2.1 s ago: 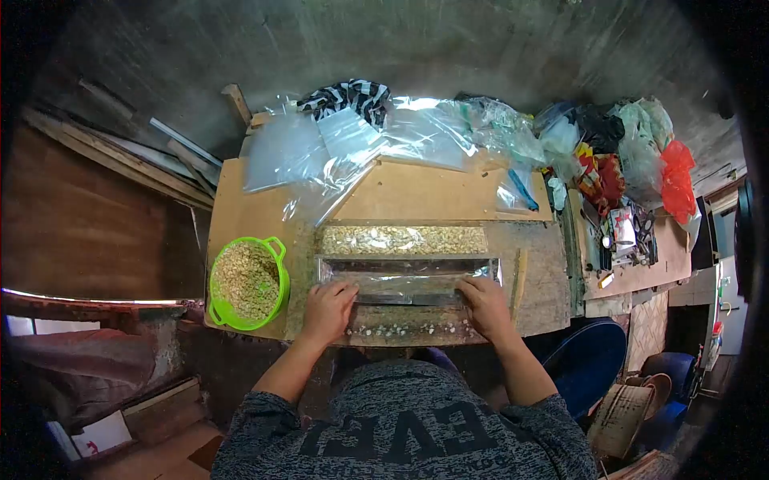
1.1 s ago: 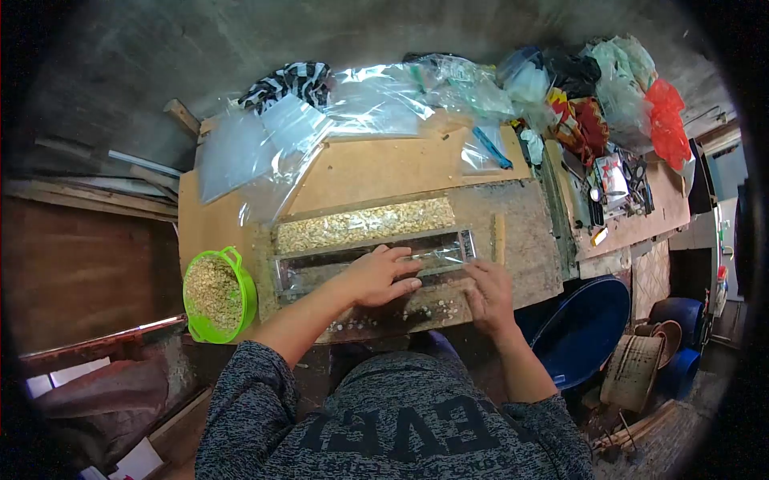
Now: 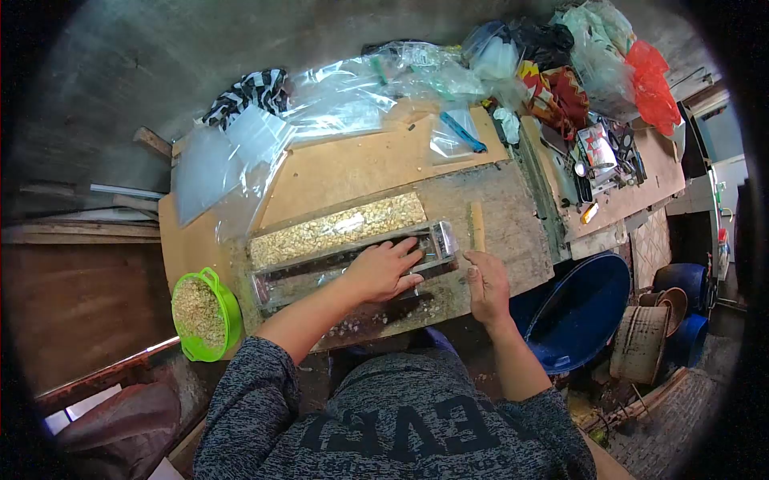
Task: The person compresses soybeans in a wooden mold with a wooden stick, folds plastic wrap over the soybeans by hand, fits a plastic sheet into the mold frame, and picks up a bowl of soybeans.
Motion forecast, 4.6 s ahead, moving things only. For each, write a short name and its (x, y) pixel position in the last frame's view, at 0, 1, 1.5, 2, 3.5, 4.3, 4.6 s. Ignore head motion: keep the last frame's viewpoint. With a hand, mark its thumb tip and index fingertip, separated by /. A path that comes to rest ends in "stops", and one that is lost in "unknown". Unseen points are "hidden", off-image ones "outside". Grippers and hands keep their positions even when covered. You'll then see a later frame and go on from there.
left hand: (418, 280)/(416, 253) (410, 282)/(404, 253) (338, 297)/(338, 281) (313, 303)/(304, 283) (304, 297)/(269, 266) unknown
right hand: (470, 269)/(470, 255) (460, 252)/(469, 234) (390, 280)/(386, 265) (379, 286)/(384, 267) (404, 266)/(427, 225) (482, 272)/(489, 255) (482, 271)/(487, 257)

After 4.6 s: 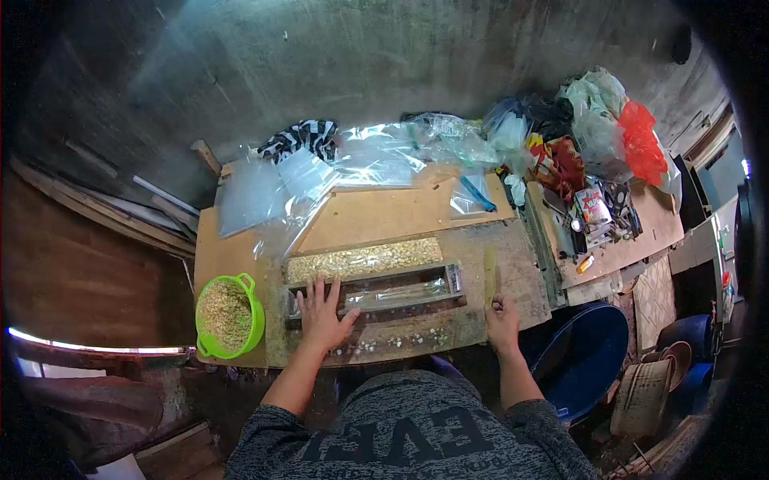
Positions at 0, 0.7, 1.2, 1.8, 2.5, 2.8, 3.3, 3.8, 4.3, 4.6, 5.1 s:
green plastic colander bowl of soybeans: (228, 316) (228, 316) (228, 316) (229, 316) (232, 350) (279, 361) (304, 356) (295, 351) (299, 349) (306, 349) (323, 342)
flat wooden stick: (489, 281) (448, 292) stops
left hand: (356, 311)/(335, 277) (355, 317)/(334, 283) (299, 362)/(268, 345) (234, 349)/(234, 349) (214, 387)/(206, 366) (259, 384)/(254, 354) (265, 366)/(274, 344) (248, 355)/(266, 339) (258, 350)/(273, 336) (262, 344)/(281, 335) (277, 338)/(296, 327)
right hand: (487, 308)/(491, 297) (448, 310)/(449, 304) (465, 298)/(470, 297) (402, 317)/(404, 307) (306, 393)/(295, 336) (316, 401)/(331, 320) (339, 385)/(375, 315) (330, 364)/(367, 313) (325, 355)/(361, 309) (328, 347)/(362, 310) (355, 340)/(386, 306)

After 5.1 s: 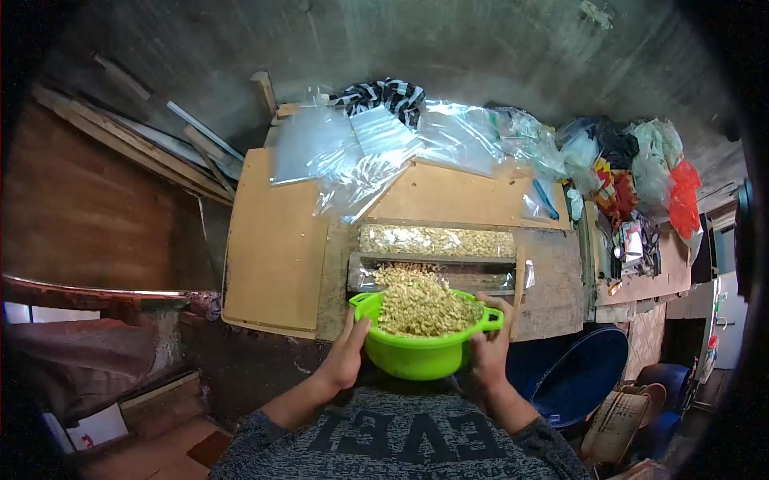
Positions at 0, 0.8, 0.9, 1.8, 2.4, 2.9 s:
green plastic colander bowl of soybeans: (423, 329) (495, 324) (510, 324) (470, 321) (416, 322) (431, 340)
left hand: (363, 318)/(374, 304) (433, 304)/(438, 296) (442, 309)/(446, 298) (390, 317)/(405, 300) (350, 315)/(366, 302) (393, 327)/(402, 312)
right hand: (475, 332)/(488, 298) (531, 331)/(538, 303) (543, 333)/(551, 301) (506, 328)/(520, 294) (463, 329)/(483, 294) (507, 381)/(513, 340)

